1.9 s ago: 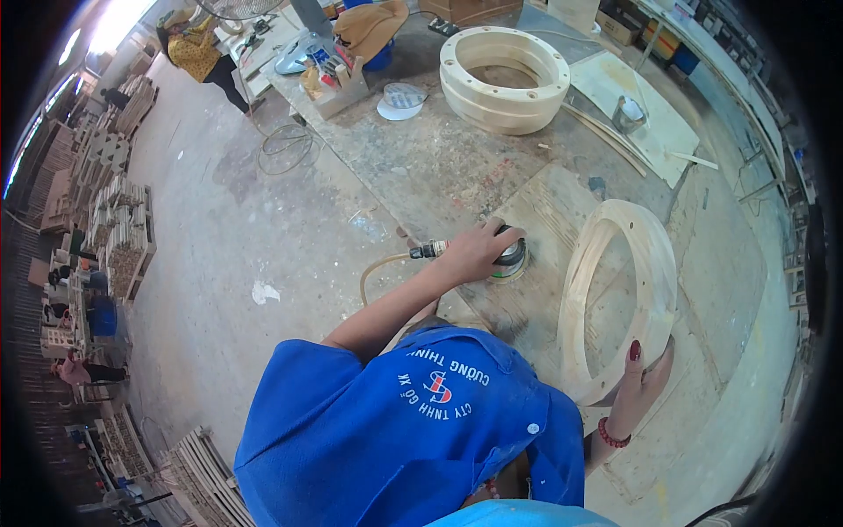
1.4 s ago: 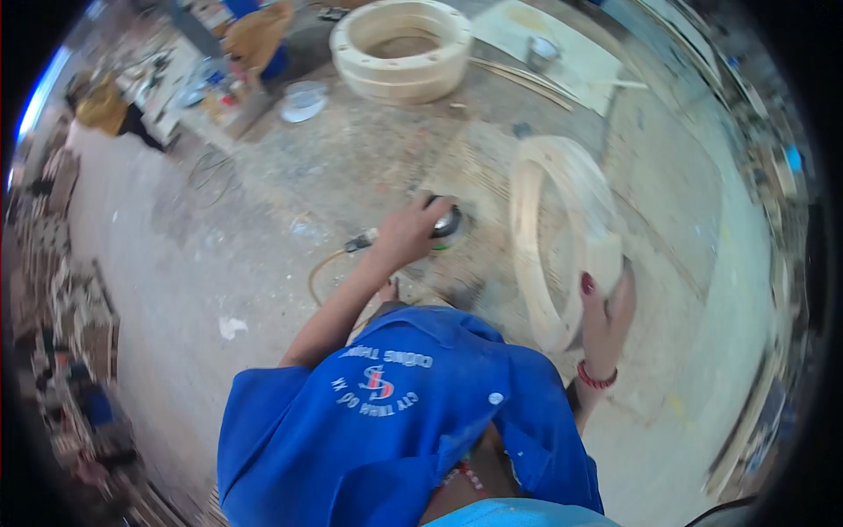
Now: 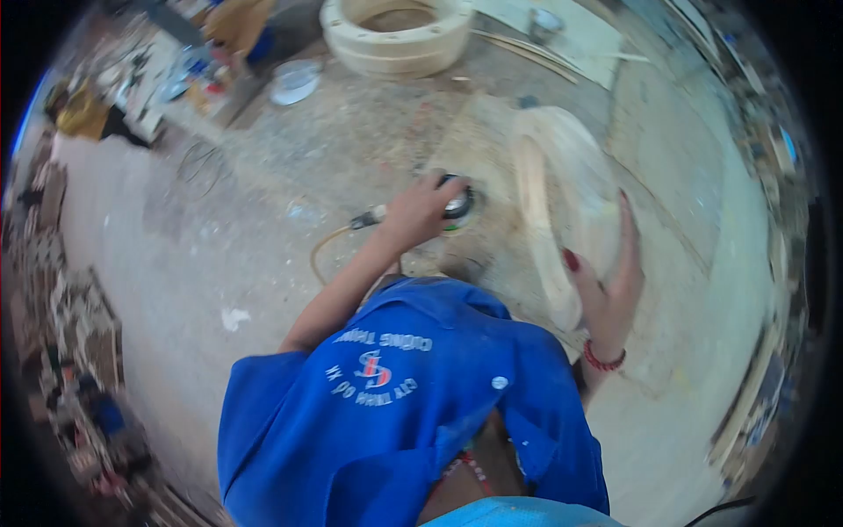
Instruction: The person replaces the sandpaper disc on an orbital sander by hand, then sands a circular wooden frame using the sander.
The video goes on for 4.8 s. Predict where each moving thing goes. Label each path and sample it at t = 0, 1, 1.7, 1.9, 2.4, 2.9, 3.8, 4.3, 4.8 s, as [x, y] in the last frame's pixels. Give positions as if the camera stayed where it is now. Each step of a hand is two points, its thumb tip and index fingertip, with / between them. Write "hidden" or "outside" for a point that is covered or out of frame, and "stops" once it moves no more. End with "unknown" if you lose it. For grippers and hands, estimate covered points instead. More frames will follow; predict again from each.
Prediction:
pneumatic orbital sander: [453, 202] [459, 207] [462, 203] [478, 139] [656, 201] [674, 230] [663, 200] [668, 214] [673, 227]
circular wooden frame: [566, 217] [600, 211] [606, 225] [598, 231] [611, 241] [615, 255] [608, 249] [613, 252] [615, 260]
left hand: [450, 218]/[464, 183] [449, 217]/[466, 182] [454, 210]/[460, 165] [481, 159]/[477, 97] [653, 211]/[694, 156] [675, 229]/[719, 192] [654, 207]/[704, 171] [664, 223]/[696, 183] [685, 235]/[697, 181]
right hand: [571, 255]/[617, 195] [677, 217]/[669, 187] [624, 257]/[676, 215] [599, 275]/[649, 239] [590, 270]/[630, 244] [594, 274]/[629, 247] [588, 272]/[625, 246] [595, 266]/[629, 245] [597, 264]/[632, 243]

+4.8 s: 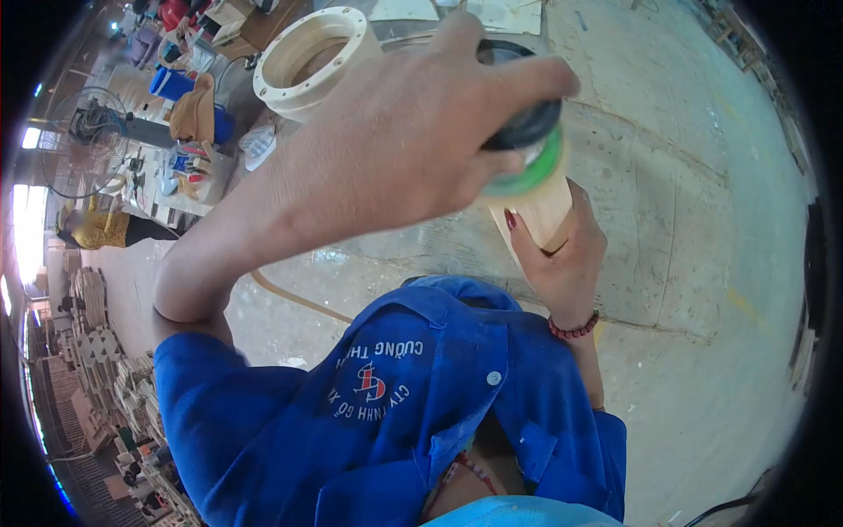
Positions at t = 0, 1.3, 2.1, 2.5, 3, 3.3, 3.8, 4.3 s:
pneumatic orbital sander: [522, 132] [485, 65] [500, 85] [472, 68] [550, 131] [546, 126] [566, 164] [501, 99]
circular wooden frame: [535, 204] [512, 179] [519, 186] [512, 183] [540, 222] [537, 218] [557, 238] [529, 205]
left hand: [531, 133]/[538, 61] [506, 63]/[512, 5] [528, 92]/[544, 32] [494, 73]/[503, 21] [525, 122]/[537, 84] [517, 116]/[533, 79] [538, 167]/[591, 113] [516, 108]/[522, 44]
right hand: [512, 217]/[550, 177] [511, 222]/[552, 183] [515, 221]/[554, 182] [517, 231]/[556, 190] [526, 236]/[563, 195] [519, 231]/[558, 189] [524, 235]/[559, 193] [532, 260]/[575, 215]

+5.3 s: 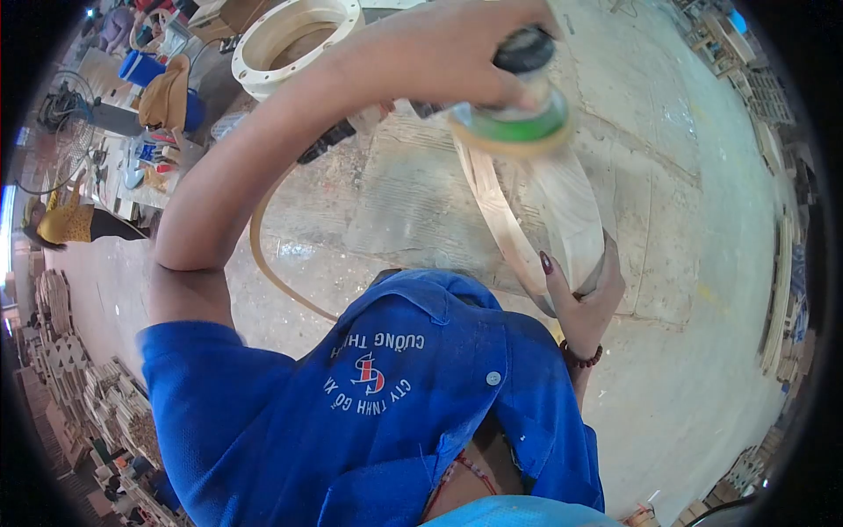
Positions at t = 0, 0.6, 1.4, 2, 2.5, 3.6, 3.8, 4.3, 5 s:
pneumatic orbital sander: [516, 95] [545, 123] [524, 106] [445, 96] [528, 98] [492, 45] [499, 54] [554, 81] [520, 60]
circular wooden frame: [533, 211] [532, 220] [541, 220] [542, 224] [522, 191] [505, 157] [515, 162] [521, 175] [513, 167]
left hand: [537, 91]/[537, 42] [542, 115]/[564, 59] [541, 111]/[552, 63] [440, 104]/[446, 43] [520, 72]/[515, 36] [524, 39]/outside [520, 51]/[524, 6] [579, 78]/[577, 37] [540, 45]/[552, 13]
right hand: [548, 260]/[588, 223] [553, 224]/[586, 173] [559, 280]/[595, 232] [571, 236]/[597, 174] [504, 190]/[542, 146] [504, 206]/[546, 162] [509, 206]/[550, 161] [512, 203]/[549, 158] [511, 209]/[551, 165]

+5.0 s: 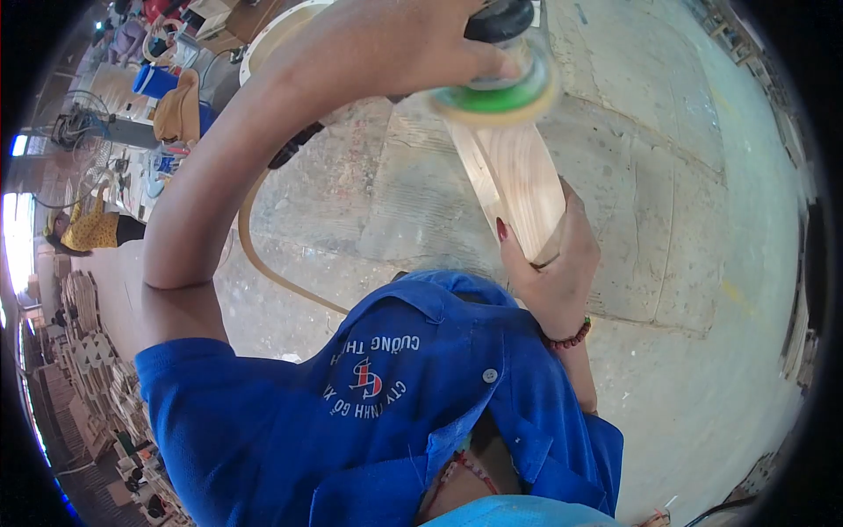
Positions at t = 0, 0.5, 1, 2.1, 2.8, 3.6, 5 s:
pneumatic orbital sander: [498, 66] [491, 61] [473, 55] [470, 69] [419, 68] [454, 101] [499, 117]
circular wooden frame: [510, 179] [508, 177] [511, 180] [504, 187] [522, 195] [543, 223] [554, 239]
left hand: [516, 46]/[531, 6] [497, 42]/[509, 0] [483, 49]/outside [495, 63]/[500, 26] [429, 63]/[431, 16] [458, 98]/[456, 50] [499, 127]/[516, 69]
right hand: [508, 224]/[551, 175] [509, 222]/[554, 173] [514, 225]/[559, 175] [521, 250]/[562, 198] [551, 271]/[596, 229] [571, 278]/[616, 249] [582, 300]/[627, 270]

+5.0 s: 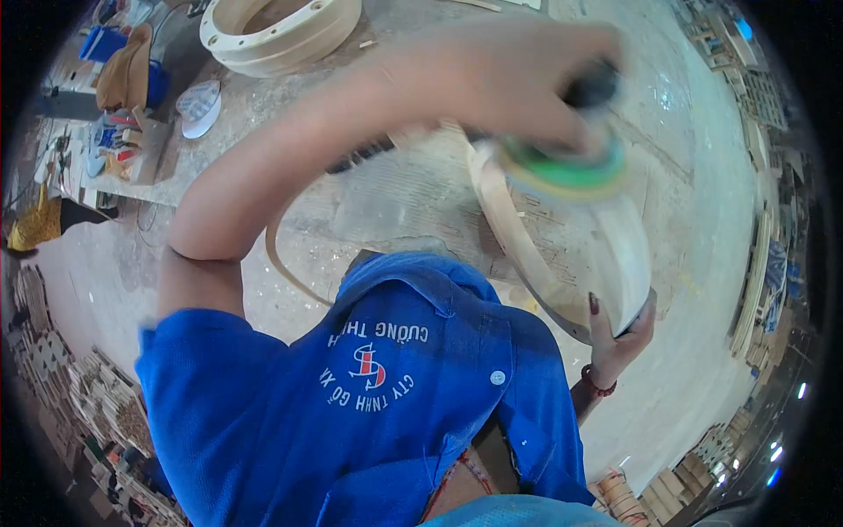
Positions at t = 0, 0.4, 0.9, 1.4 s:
pneumatic orbital sander: [574, 129] [459, 115] [429, 124] [515, 69]
circular wooden frame: [562, 237] [567, 232] [575, 252] [529, 173]
left hand: [582, 145]/[595, 82] [468, 113]/[460, 73] [424, 136]/[429, 61] [555, 93]/[558, 20]
right hand: [588, 298]/[629, 274] [600, 303]/[640, 283] [598, 235]/[621, 173] [554, 177]/[585, 135]

